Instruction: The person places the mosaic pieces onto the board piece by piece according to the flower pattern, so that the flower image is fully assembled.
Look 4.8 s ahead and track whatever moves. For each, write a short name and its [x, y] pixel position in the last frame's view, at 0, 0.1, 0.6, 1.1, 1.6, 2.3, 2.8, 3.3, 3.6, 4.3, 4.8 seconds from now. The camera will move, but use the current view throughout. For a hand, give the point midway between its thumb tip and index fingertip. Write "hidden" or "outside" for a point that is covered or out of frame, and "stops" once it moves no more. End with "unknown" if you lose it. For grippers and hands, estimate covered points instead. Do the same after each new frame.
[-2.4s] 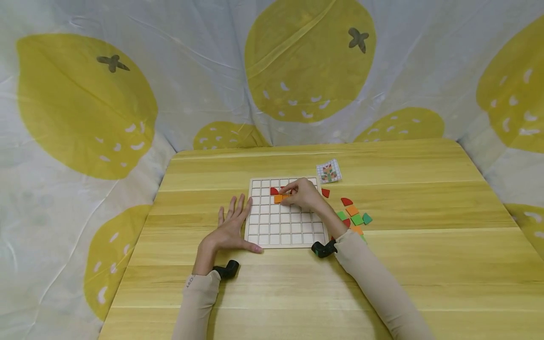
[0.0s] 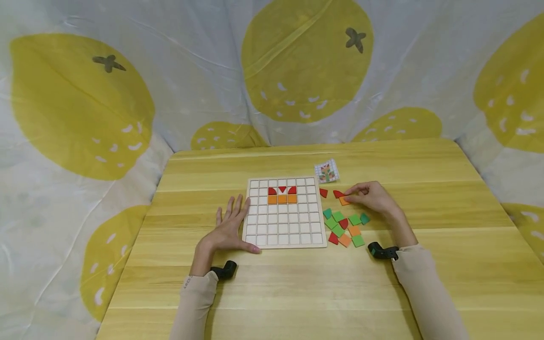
orange square tile: [344, 200] [345, 201] [346, 200] [341, 195] [294, 204] [286, 208] stops
right hand: [340, 199] [340, 200] [343, 202] [336, 196] [290, 207] [281, 209] [279, 209] [309, 200] [324, 204] stops

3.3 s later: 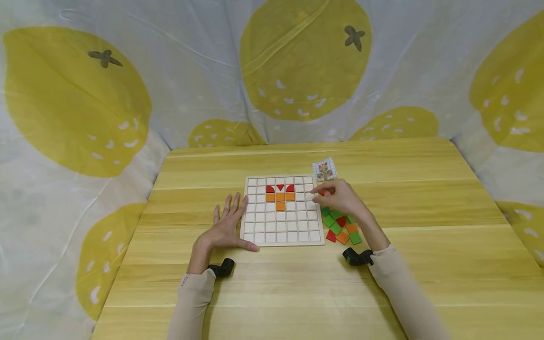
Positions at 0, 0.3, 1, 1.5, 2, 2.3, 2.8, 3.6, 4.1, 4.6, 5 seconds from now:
teal quarter-circle tile: [326, 212] [326, 212] [327, 204] [328, 202] [327, 205] [327, 204] [325, 202] [293, 204] stops
right hand: [307, 198] [322, 202] [323, 202] [322, 205] [323, 206] [321, 206] [318, 203] [286, 206] [286, 205] [284, 204] [289, 199]

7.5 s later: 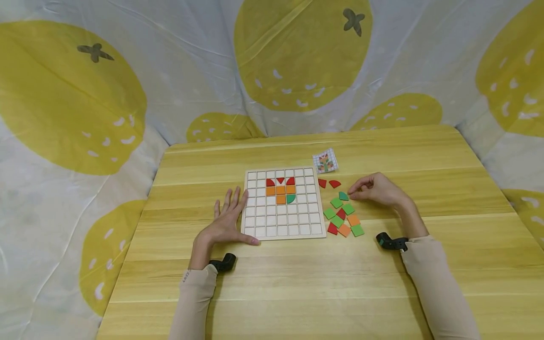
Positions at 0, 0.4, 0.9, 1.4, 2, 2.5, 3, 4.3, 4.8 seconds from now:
teal quarter-circle tile: [343, 196] [340, 196] [341, 197] [338, 193] [286, 196] [273, 200] stops
right hand: [345, 196] [336, 196] [335, 199] [332, 195] [280, 198] [267, 201] stops

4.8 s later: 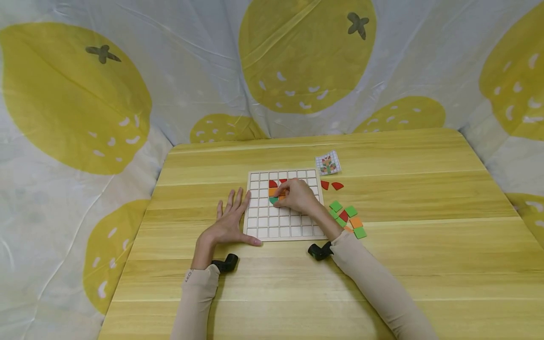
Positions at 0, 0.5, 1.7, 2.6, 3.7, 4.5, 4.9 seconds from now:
light green square tile: [336, 206] [336, 206] [336, 206] [342, 199] [336, 196] [293, 203] [288, 208]
right hand: [268, 202] [268, 201] [338, 195] [339, 200] [334, 197] [291, 204] [284, 209]

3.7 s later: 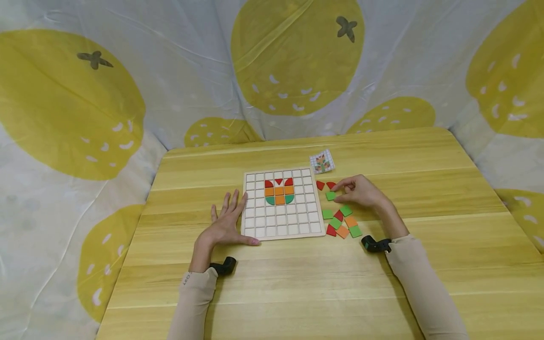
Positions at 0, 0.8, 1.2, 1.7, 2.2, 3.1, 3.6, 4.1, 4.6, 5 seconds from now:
light green square tile: [331, 195] [288, 204] [283, 209] stops
light green square tile: [346, 211] [346, 211] [346, 211] [346, 211] [346, 211] [346, 211] [346, 211] [340, 203] [339, 199] [314, 202]
right hand: [328, 196] [285, 205] [279, 210] [278, 210] [276, 211] [322, 191] [338, 198] [337, 205] [336, 200] [311, 204]

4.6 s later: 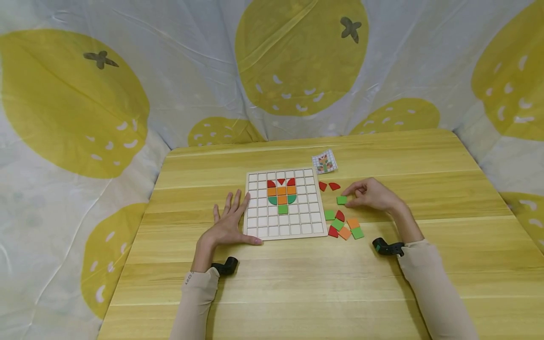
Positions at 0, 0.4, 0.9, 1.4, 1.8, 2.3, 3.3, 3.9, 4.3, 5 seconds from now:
light green square tile: [342, 200] [316, 202] [287, 216] [285, 219] stops
red quarter-circle tile: [334, 186] [334, 186] [334, 186] [334, 186] [334, 186] [334, 186] [332, 188] [334, 187] [322, 187] [295, 207]
right hand: [339, 201] [313, 204] [284, 219] [282, 220] [280, 220] [316, 193] [329, 189] [330, 188] [319, 189] [290, 208]

